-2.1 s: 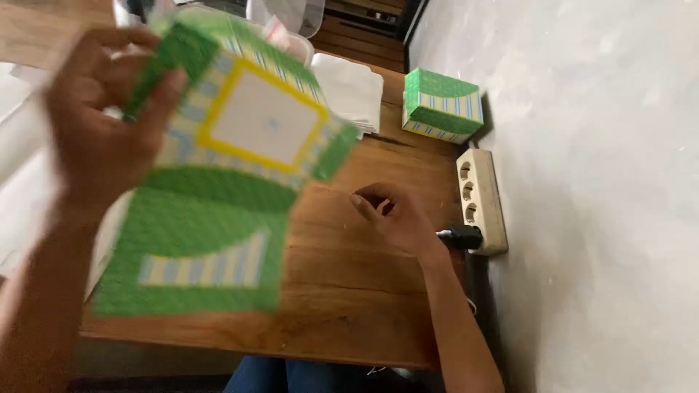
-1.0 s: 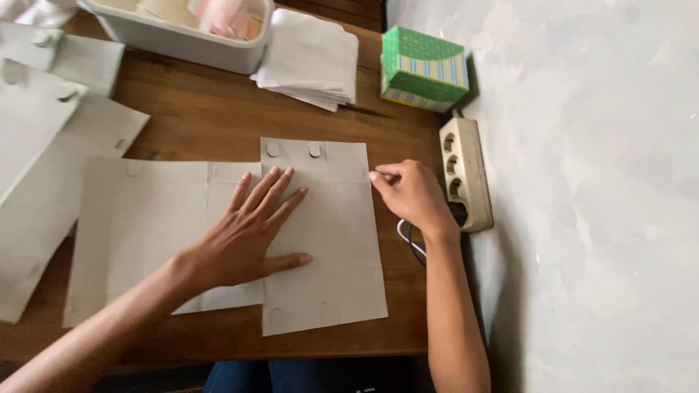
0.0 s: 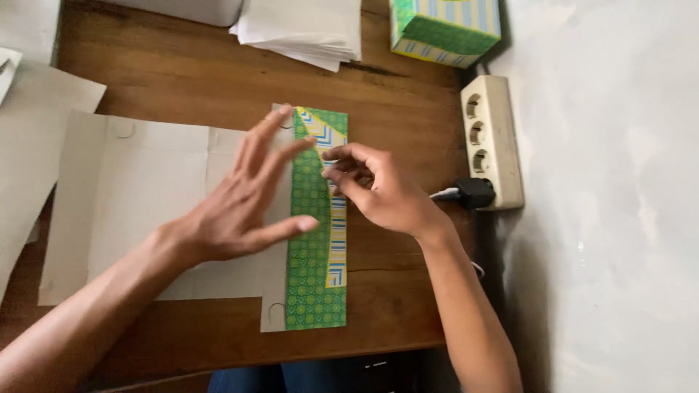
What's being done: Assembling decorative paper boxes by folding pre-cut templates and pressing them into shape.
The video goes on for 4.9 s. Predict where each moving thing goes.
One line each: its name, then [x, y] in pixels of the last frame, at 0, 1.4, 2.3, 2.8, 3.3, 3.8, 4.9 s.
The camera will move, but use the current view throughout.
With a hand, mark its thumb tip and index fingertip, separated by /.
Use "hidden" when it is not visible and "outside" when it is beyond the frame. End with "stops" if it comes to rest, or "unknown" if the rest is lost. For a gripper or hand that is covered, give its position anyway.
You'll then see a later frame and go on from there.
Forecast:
left hand: [316, 222]/[317, 143] [320, 250]/[328, 163] [318, 281]/[330, 173] [322, 278]/[327, 167] [322, 275]/[327, 171] stops
right hand: [326, 175]/[320, 161] [332, 256]/[352, 125] [336, 185]/[374, 105] [332, 191]/[374, 105] [331, 251]/[360, 114] [332, 243]/[355, 116] [335, 209]/[358, 114]

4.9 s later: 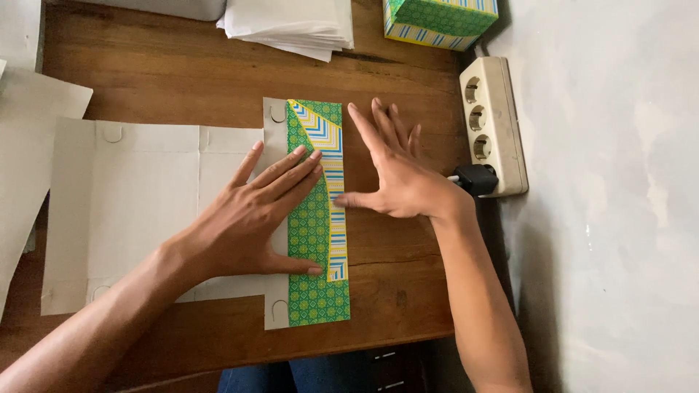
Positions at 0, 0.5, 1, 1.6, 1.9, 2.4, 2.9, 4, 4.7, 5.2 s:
right hand: [333, 203]/[352, 105] [333, 246]/[344, 116] [330, 230]/[349, 105] [391, 150]/[356, 150] [362, 129]/[347, 120] [336, 182]/[352, 101] [332, 257]/[338, 117] [338, 153]/[353, 100] [334, 245]/[342, 115] [333, 264]/[328, 125]

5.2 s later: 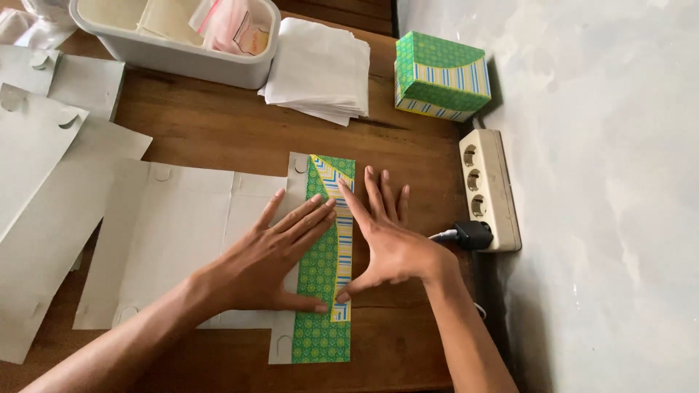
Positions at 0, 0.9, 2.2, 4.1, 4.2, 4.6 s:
green patterned paper box template: [240, 251] [238, 250] [233, 264] [238, 199] [240, 210] [242, 241]
left hand: [326, 314]/[336, 217] [327, 313]/[335, 216] [259, 213]/[254, 164] unknown
right hand: [335, 305]/[341, 179] [350, 198]/[369, 158] [318, 329]/[294, 278] [432, 172]/[452, 179] [411, 178]/[426, 178] [363, 211]/[375, 191]

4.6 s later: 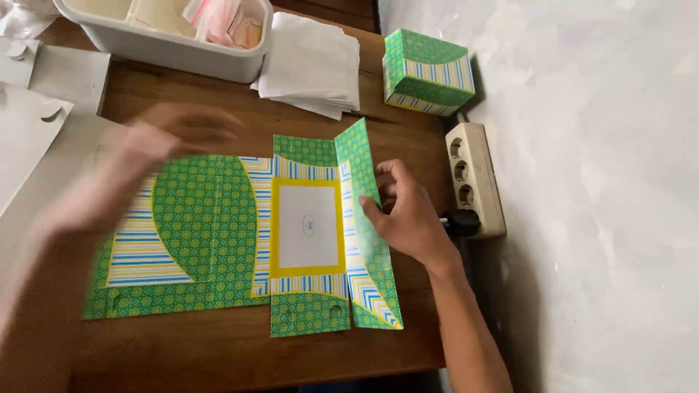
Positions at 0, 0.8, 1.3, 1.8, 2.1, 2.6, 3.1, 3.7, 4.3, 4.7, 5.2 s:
green patterned paper box template: [240, 231] [228, 226] stops
left hand: [177, 141]/[227, 123] [316, 257]/[321, 184] [314, 262]/[319, 200] stops
right hand: [360, 198]/[370, 179] [328, 222]/[315, 206] [340, 181]/[347, 161] [340, 180]/[346, 151] [338, 196]/[352, 149] [328, 226]/[355, 153] [332, 261]/[356, 154] [338, 190]/[348, 152] [328, 211]/[355, 150] [327, 239]/[355, 153] [333, 274]/[348, 159]

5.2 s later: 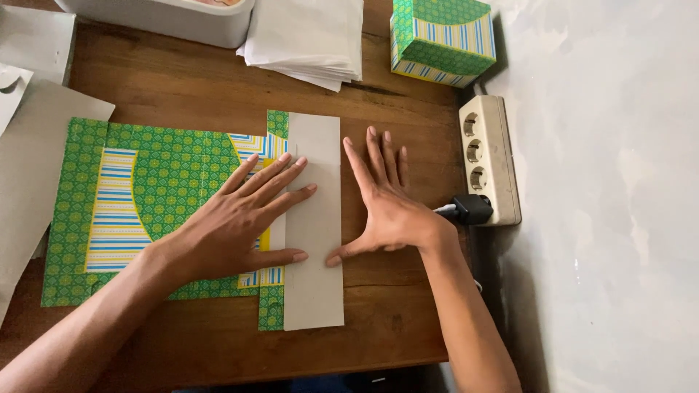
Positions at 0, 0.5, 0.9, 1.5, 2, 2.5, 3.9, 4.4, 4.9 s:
left hand: [304, 258]/[316, 186] [304, 258]/[317, 186] [305, 258]/[318, 186] [305, 258]/[318, 185] [304, 258]/[317, 184] [305, 258]/[317, 185] [303, 258]/[317, 185] [268, 187]/[273, 126] [263, 187]/[275, 134]
right hand: [329, 266]/[348, 139] [327, 235]/[347, 139] [327, 195]/[347, 136] [338, 182]/[348, 136] [330, 218]/[347, 138] [332, 264]/[346, 140] [329, 264]/[344, 143] [314, 244]/[266, 220] [347, 215]/[354, 205]

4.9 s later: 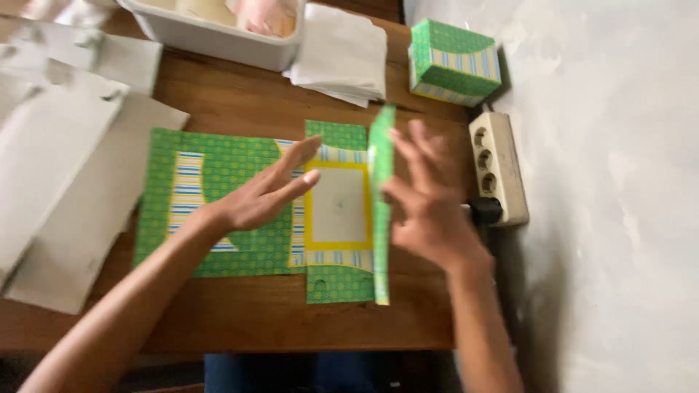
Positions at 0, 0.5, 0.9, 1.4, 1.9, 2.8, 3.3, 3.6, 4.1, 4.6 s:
green patterned paper box template: [278, 207] [295, 219] [341, 166] [342, 171] [323, 148] [319, 136] stops
left hand: [316, 176]/[320, 138] [234, 143]/[270, 136] [202, 171]/[209, 137] [250, 62]/[253, 43] [330, 131]/[340, 87] [337, 235]/[342, 173] [336, 242]/[341, 173] [333, 242]/[346, 165] stops
right hand: [379, 205]/[386, 195] [483, 211]/[470, 232] [455, 220]/[461, 236] [420, 267]/[408, 258] [385, 269]/[385, 268] [359, 235]/[361, 225] [357, 231]/[358, 219] [354, 243]/[362, 216] [353, 273]/[350, 193] [352, 274]/[345, 193]

